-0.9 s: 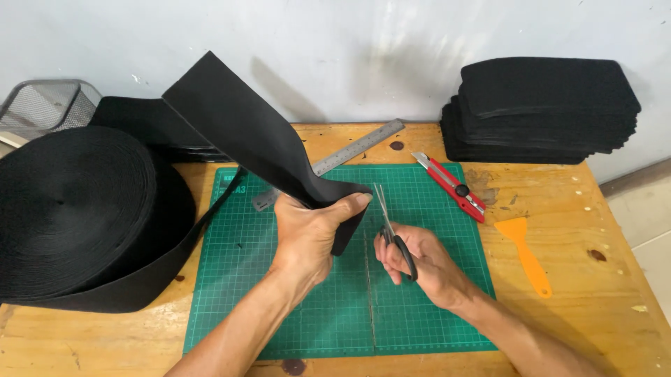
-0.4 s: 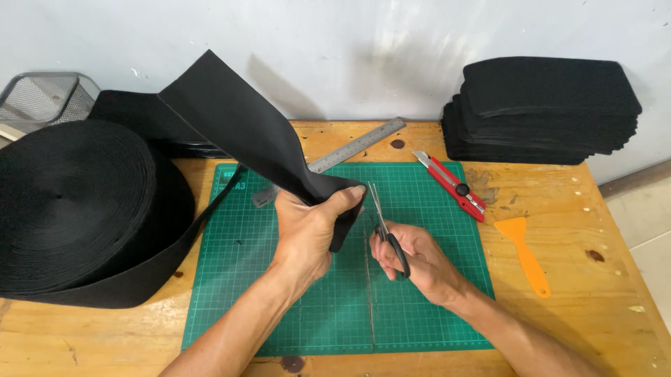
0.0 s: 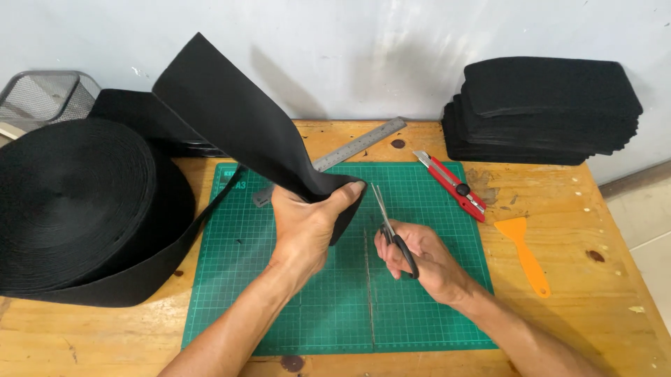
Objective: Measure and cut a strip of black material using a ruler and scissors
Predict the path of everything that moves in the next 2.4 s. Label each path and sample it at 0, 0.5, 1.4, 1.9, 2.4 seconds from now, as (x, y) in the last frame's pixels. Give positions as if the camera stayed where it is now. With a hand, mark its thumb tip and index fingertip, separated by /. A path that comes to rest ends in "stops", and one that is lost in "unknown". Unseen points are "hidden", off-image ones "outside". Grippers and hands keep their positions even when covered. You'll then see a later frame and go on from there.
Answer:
black fabric strip: (255, 130) (265, 125) (269, 120) (321, 121) (344, 120)
black-handled scissors: (391, 232) (397, 239) (400, 239) (409, 252) (406, 252)
left hand: (362, 184)/(340, 183) (365, 196)/(326, 191) (359, 205)/(332, 190) (350, 229)/(338, 215) (349, 231)/(345, 223)
right hand: (384, 249)/(386, 262) (382, 266)/(396, 262) (389, 272)/(417, 255) (411, 283)/(431, 269) (407, 280)/(429, 269)

